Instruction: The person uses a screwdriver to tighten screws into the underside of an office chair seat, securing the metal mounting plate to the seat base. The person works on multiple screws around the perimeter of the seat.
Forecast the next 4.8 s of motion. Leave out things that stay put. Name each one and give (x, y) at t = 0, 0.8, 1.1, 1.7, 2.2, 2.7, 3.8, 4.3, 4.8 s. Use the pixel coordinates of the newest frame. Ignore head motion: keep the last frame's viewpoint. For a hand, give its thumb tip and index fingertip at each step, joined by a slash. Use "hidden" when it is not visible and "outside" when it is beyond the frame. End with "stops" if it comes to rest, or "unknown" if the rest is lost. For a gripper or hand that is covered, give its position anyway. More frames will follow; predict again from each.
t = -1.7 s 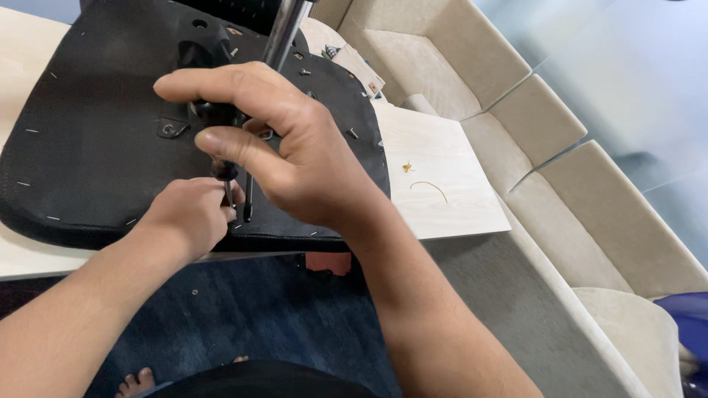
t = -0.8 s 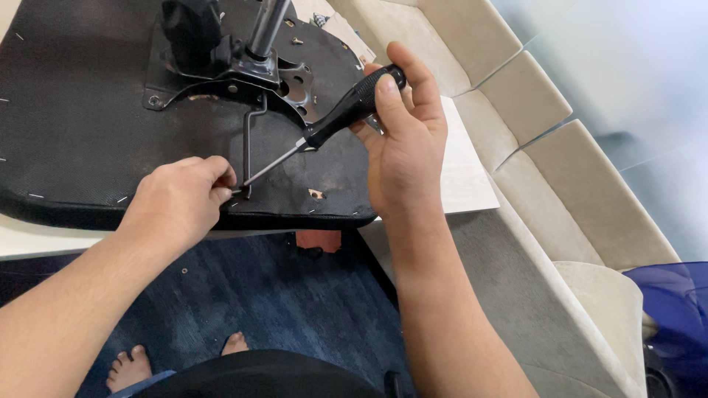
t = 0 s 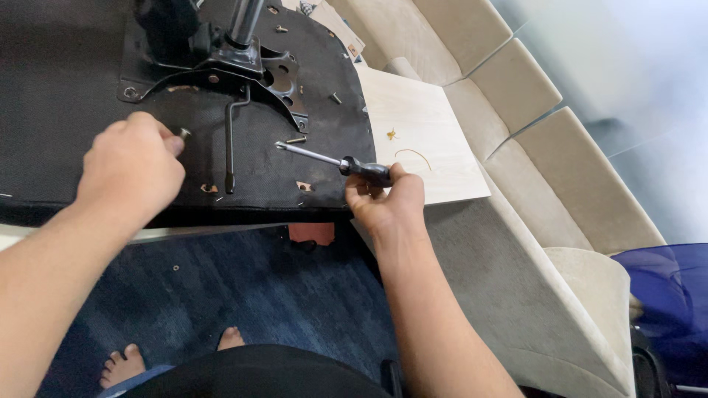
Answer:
black-handled screwdriver: (354, 167) (338, 178) (340, 163) (372, 218) (358, 246) (332, 247) (316, 199) (310, 198) (315, 196)
long silver bolt: (184, 134) (108, 135) stops
left hand: (177, 142)/(162, 142) (165, 183)/(130, 146) (192, 186)/(173, 152) (261, 200)/(260, 204) (258, 194)/(257, 198) (274, 201)/(279, 196) (272, 198)/(274, 207) stops
right hand: (396, 167)/(378, 169) (391, 189)/(373, 186) (391, 178)/(371, 175) (433, 231)/(412, 233) (418, 257)/(404, 260) (333, 272)/(360, 234) (323, 196)/(334, 182) (319, 202)/(338, 175) (327, 190)/(341, 164)

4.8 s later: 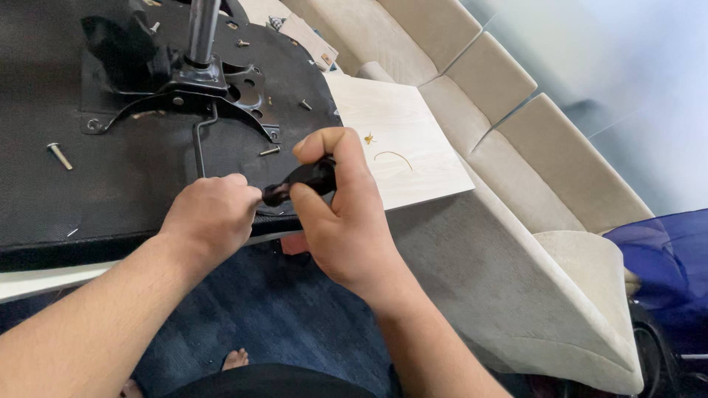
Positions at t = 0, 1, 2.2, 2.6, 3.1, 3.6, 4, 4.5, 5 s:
left hand: (250, 201)/(249, 208) (244, 199)/(236, 212) (242, 201)/(250, 196) (247, 201)/(246, 206) (250, 204)/(249, 211) (246, 207)/(243, 210) (243, 207)/(241, 213) (243, 207)/(241, 213) (245, 208)/(246, 214)
right hand: (293, 186)/(304, 158) (291, 173)/(294, 136) (315, 156)/(327, 116) (318, 160)/(320, 134) (318, 168)/(317, 139) (317, 168)/(313, 136) (315, 180)/(310, 144) (317, 186)/(310, 141) (307, 200)/(308, 150)

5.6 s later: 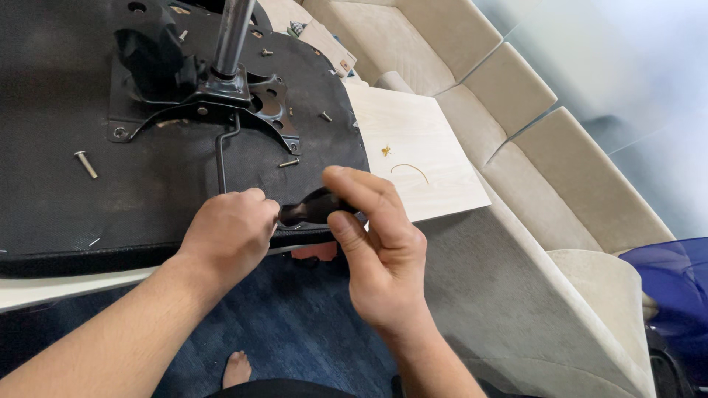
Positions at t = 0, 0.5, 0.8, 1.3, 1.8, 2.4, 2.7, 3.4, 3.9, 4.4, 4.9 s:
right hand: (330, 214)/(327, 170) (344, 210)/(338, 181) (325, 215)/(335, 176) (332, 211)/(328, 177) (333, 230)/(324, 193) (316, 229)/(317, 189) (340, 218)/(332, 179) (325, 230)/(320, 198) (340, 220)/(338, 178) (321, 227)/(331, 182) (326, 221)/(329, 195)

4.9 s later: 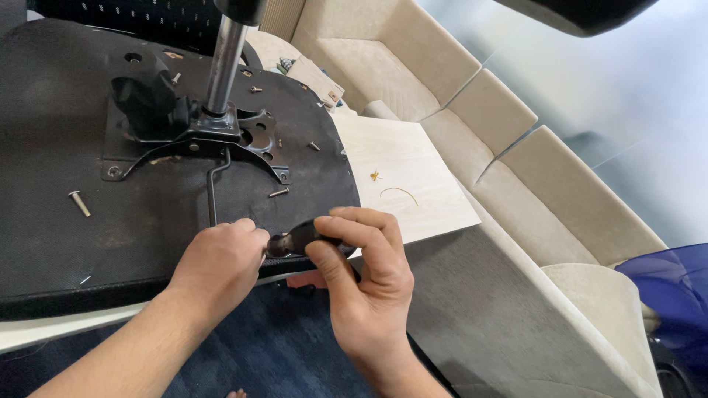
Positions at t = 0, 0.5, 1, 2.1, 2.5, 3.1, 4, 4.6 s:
black-handled screwdriver: (284, 243) (282, 240) (281, 242) (296, 239) (306, 235) (323, 233) (297, 285) (232, 284)
black office chair seat with metal mount: (158, 155) (158, 155) (158, 155) (157, 164) (156, 160) (167, 152) (173, 149) (160, 142)
left hand: (260, 249)/(256, 253) (255, 248)/(253, 255) (258, 247)/(256, 254) (270, 243)/(274, 248) (266, 242)/(285, 214) (219, 254)/(221, 221) (189, 249)/(182, 243) (182, 244)/(178, 237)
right hand: (315, 247)/(316, 221) (326, 246)/(318, 212) (311, 253)/(315, 214) (327, 242)/(334, 208) (335, 232)/(343, 208) (348, 242)/(352, 217) (333, 315)/(335, 307) (254, 329)/(252, 322)

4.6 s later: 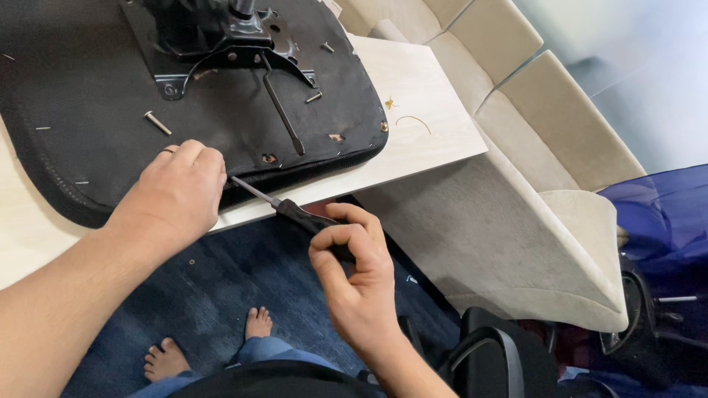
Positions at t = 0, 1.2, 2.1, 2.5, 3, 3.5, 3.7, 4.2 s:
black office chair seat with metal mount: (206, 70) (204, 89) stops
left hand: (220, 180)/(214, 174) (229, 200)/(228, 186) (223, 201)/(222, 189) (222, 203)/(221, 188) (223, 206)/(222, 193) stops
right hand: (318, 253)/(317, 246) (328, 223)/(323, 206) (327, 237)/(327, 229) (322, 239)/(326, 217) (335, 242)/(318, 213) (324, 221)/(326, 201) (327, 222)/(321, 206) (329, 239)/(326, 219)

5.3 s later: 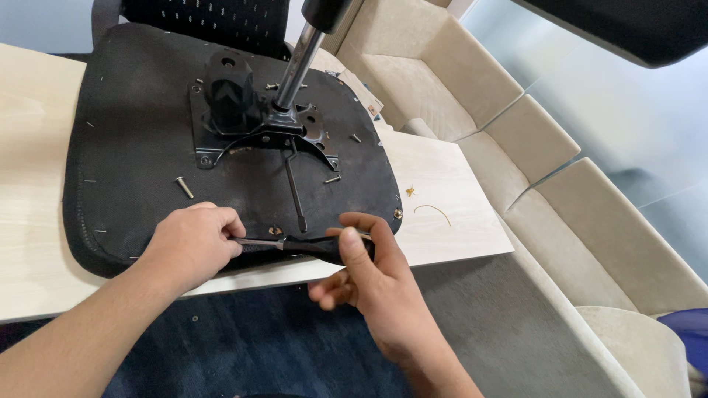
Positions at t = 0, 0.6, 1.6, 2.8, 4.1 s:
black-handled screwdriver: (299, 245) (296, 250) (288, 255) (293, 255) (276, 261)
left hand: (237, 248)/(237, 241) (233, 245)/(233, 238) (234, 244)/(233, 237) (275, 268)/(279, 246) (264, 267)/(284, 249)
right hand: (351, 236)/(340, 229) (329, 267)/(323, 265) (302, 280)/(305, 252) (295, 271)/(308, 248) (285, 292)/(272, 274)

